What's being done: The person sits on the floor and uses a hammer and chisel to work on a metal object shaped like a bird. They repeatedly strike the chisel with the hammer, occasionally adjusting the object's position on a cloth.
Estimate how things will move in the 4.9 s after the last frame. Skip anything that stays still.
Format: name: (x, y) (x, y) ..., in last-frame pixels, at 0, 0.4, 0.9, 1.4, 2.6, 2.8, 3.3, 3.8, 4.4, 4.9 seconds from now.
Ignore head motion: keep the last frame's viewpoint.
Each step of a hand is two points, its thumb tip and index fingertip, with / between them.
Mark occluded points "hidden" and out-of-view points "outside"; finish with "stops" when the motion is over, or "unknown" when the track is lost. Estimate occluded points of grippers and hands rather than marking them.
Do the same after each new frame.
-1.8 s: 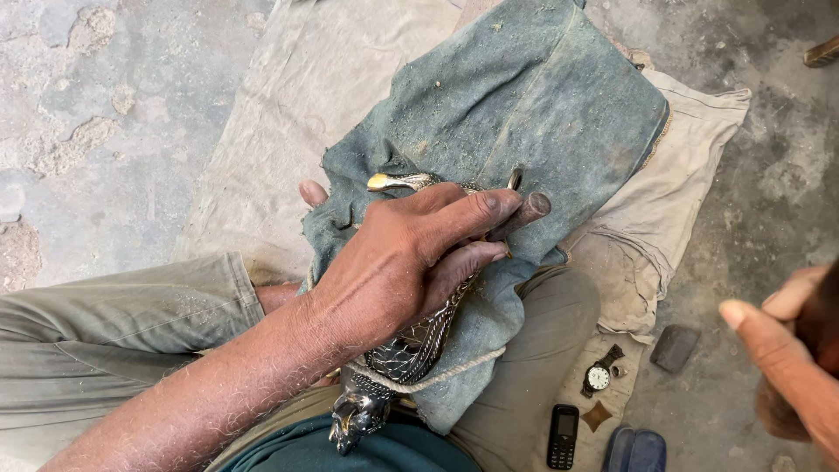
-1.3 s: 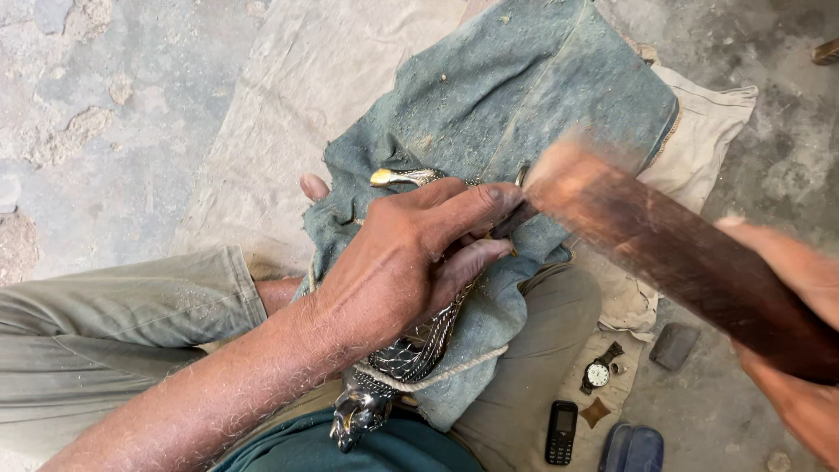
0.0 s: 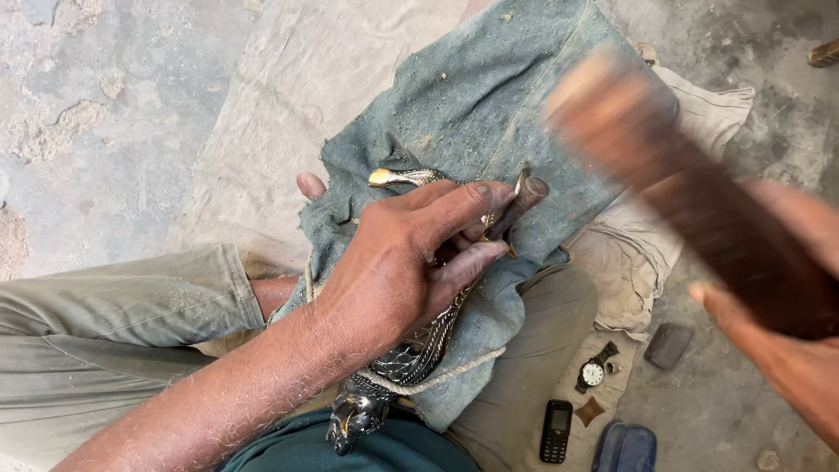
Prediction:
dark wooden mallet stick: (695, 203) (674, 224) (776, 166) (775, 361) (634, 188) (633, 189) (750, 144) (769, 201) (610, 192) (625, 178)
small steel chisel: (515, 210) (512, 209) (491, 187) (506, 205) (503, 207) (508, 210) (510, 208) (515, 211) (513, 219) (514, 211)
left hand: (500, 254)/(508, 191) (495, 253)/(502, 192) (497, 243)/(505, 172) (493, 254)/(497, 205) (489, 254)/(495, 199) (491, 258)/(499, 192) (493, 258)/(500, 204) (496, 258)/(492, 217) (496, 257)/(508, 202) (498, 256)/(503, 204)
right hand: (699, 273)/(718, 266) (667, 279)/(694, 226) (688, 304)/(721, 263) (715, 337)/(767, 281) (679, 284)/(660, 197) (669, 287)/(650, 202) (659, 261)/(672, 207) (671, 229)/(681, 172) (660, 269)/(656, 184) (660, 277)/(667, 218)

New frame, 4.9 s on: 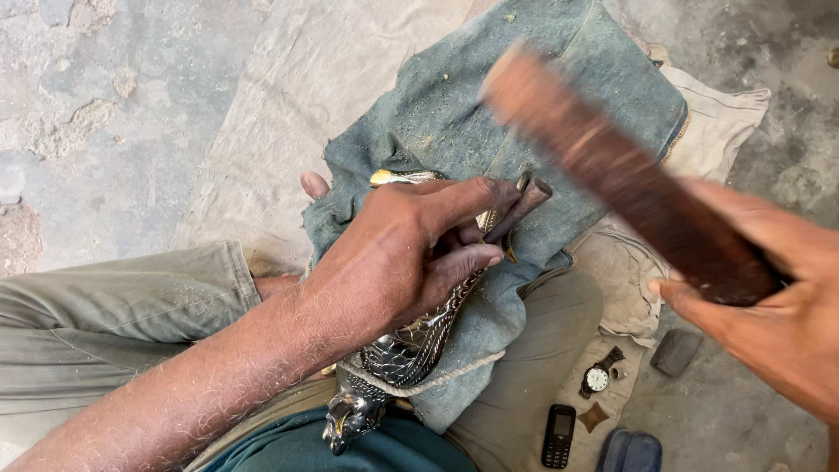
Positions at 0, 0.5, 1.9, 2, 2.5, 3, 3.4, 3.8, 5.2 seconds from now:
dark wooden mallet stick: (632, 181) (657, 205) (679, 221) (792, 167) (680, 217) (733, 158) (724, 156) (686, 165) (659, 198)
small steel chisel: (516, 214) (518, 211) (531, 220) (532, 218) stops
left hand: (500, 258)/(506, 207) (495, 259)/(510, 202) (510, 267)/(526, 202) (510, 271)/(521, 209) (509, 264)/(520, 205) (515, 260)/(531, 193) stops
right hand: (667, 282)/(674, 222) (673, 299)/(688, 245) (692, 310)/(702, 263) (696, 304)/(717, 266) (690, 313)/(703, 271) (686, 307)/(701, 253) (675, 299)/(692, 223) (684, 304)/(697, 239) (679, 306)/(686, 248)

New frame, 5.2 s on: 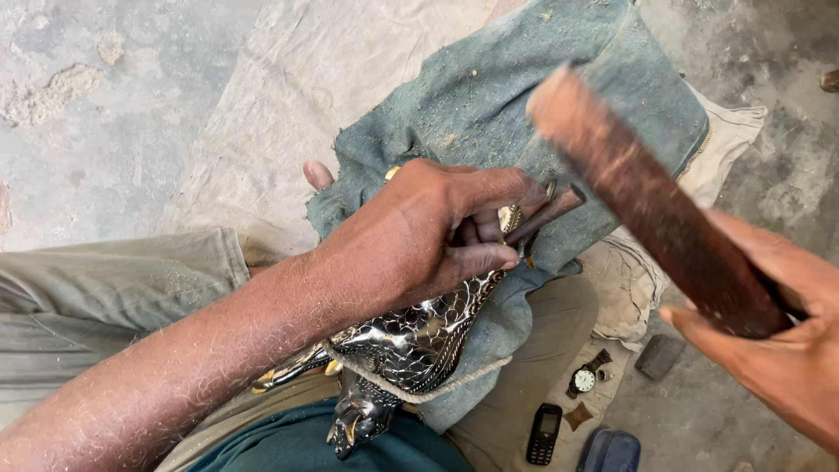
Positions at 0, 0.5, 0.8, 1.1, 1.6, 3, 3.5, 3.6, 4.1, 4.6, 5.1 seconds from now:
dark wooden mallet stick: (658, 207) (721, 186) (812, 191) (795, 183) (691, 258) (611, 189) (639, 188) (674, 141) (532, 338) (670, 328) (720, 289)
small steel chisel: (544, 216) (542, 211) (544, 215) (539, 214) (521, 209) (463, 217) (468, 209) (452, 193) (518, 228) (529, 233) (506, 207)
left hand: (518, 265)/(538, 197) (518, 261)/(540, 191) (517, 264)/(543, 190) (516, 260)/(536, 195) (503, 258)/(512, 201) (471, 262)/(463, 204) (477, 252)/(455, 218) (481, 244)/(457, 206) (491, 275)/(527, 214) (490, 272)/(533, 210) (485, 257)/(500, 198)
right hand: (671, 313)/(681, 258) (682, 320)/(711, 305) (709, 292)/(733, 305) (679, 282)/(721, 228) (603, 346)/(638, 301) (679, 244)/(680, 198) (690, 260)/(687, 216) (696, 269)/(696, 226) (499, 354)/(515, 327) (564, 376)/(598, 340) (697, 262)/(761, 224)

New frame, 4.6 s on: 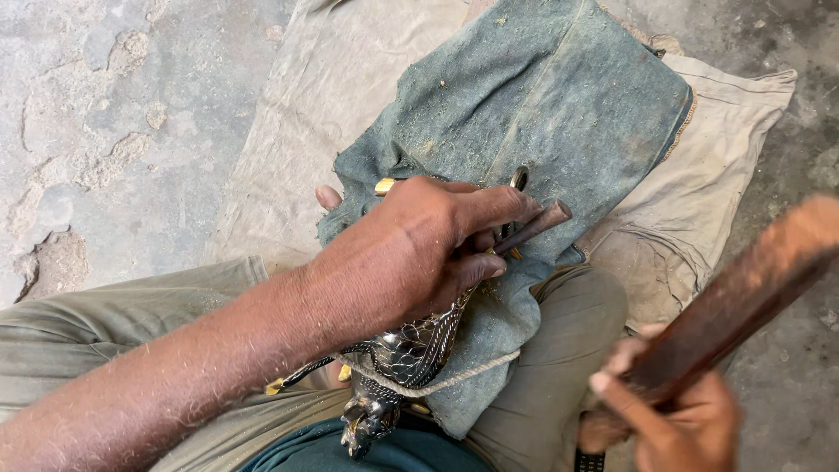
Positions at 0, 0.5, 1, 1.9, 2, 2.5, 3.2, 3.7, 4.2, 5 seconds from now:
dark wooden mallet stick: (721, 321) (768, 271) (748, 250) (664, 330) (711, 373) (751, 353) (687, 255) (761, 225) (782, 245) (775, 199)
small steel chisel: (532, 229) (507, 207) (480, 154) (535, 245) (538, 241) (532, 236) (526, 230) stops
left hand: (499, 272)/(533, 206) (492, 259)/(500, 198) (480, 227)/(480, 137) (510, 284)/(534, 227) (504, 281)/(542, 221) (504, 283)/(531, 219) (509, 278)/(528, 215) (505, 277)/(533, 216) (504, 272)/(524, 214) (503, 270)/(519, 213)
right hand: (608, 383)/(640, 341) (737, 245)/(804, 195) (663, 287)/(696, 254) (607, 383)/(638, 328) (634, 412)/(702, 356) (655, 374)/(685, 353) (695, 348)/(704, 307) (691, 324)/(720, 280) (721, 302)/(748, 247) (703, 307)/(715, 249)

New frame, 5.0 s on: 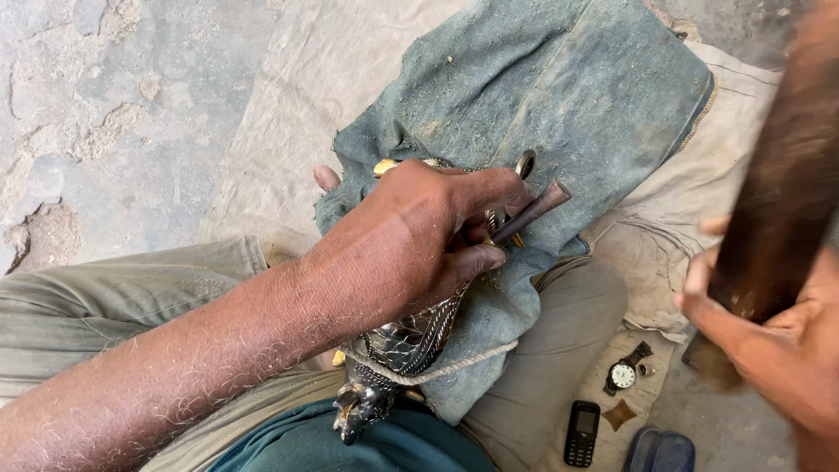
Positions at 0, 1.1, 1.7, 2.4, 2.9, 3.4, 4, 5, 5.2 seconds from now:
dark wooden mallet stick: (780, 197) (739, 200) (794, 321) (681, 254) (639, 320) (621, 351) (754, 389) (780, 360) (797, 365)
small steel chisel: (530, 215) (533, 220) (540, 221) (538, 219) (388, 146) (552, 228) (569, 240) stops
left hand: (501, 259)/(520, 202) (507, 265)/(528, 202) (514, 265)/(540, 201) (501, 265)/(530, 198) (413, 212)/(399, 160) (521, 252)/(563, 210) (519, 251)/(587, 216) (527, 255)/(594, 217) (534, 253)/(598, 217)
right hand: (699, 303)/(715, 245) (720, 313)/(742, 268) (714, 327)/(765, 276) (695, 344)/(688, 291) (581, 363)/(605, 327) (560, 390)/(600, 357) (608, 413)/(649, 385) (642, 416)/(678, 393) (654, 412)/(690, 389)

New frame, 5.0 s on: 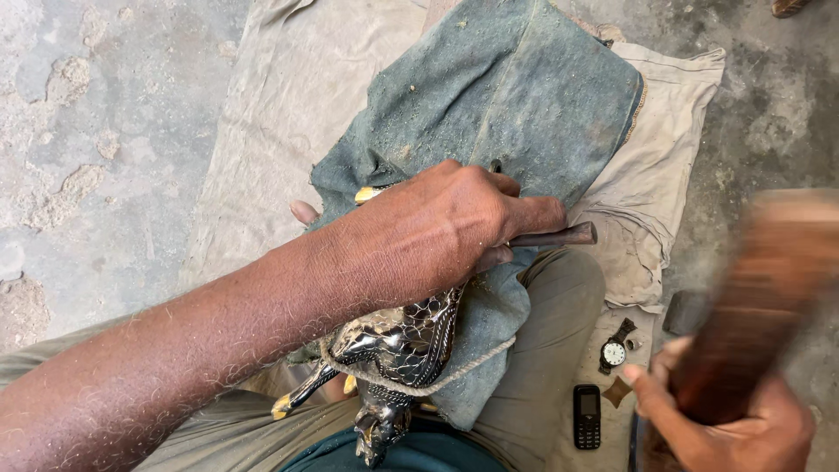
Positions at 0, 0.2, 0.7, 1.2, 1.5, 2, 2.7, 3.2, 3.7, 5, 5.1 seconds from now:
dark wooden mallet stick: (750, 315) (766, 316) (671, 317) (801, 324) (699, 322) (825, 322) outside outside (838, 343) (820, 135) outside
small steel chisel: (552, 237) (553, 237) (556, 243) (560, 244) (562, 244) (567, 241) (572, 240) (578, 240) (576, 202) (524, 184) (539, 191)
left hand: (513, 257)/(568, 212) (519, 253)/(571, 211) (519, 261)/(569, 218) (525, 266)/(583, 214) (527, 266)/(585, 217) (524, 268)/(589, 211) (533, 270)/(593, 211) (544, 265)/(608, 202) (542, 250)/(586, 184) (520, 230)/(539, 174) (527, 236)/(546, 174)
right hand: (641, 389)/(669, 361) (651, 384)/(679, 355) (654, 388)/(683, 356) (685, 389)/(718, 353) (692, 387)/(724, 357) (700, 387)/(728, 350) (736, 378)/(772, 360) (755, 387)/(789, 386) (700, 380)/(724, 365) (827, 278)/outside (814, 277)/outside

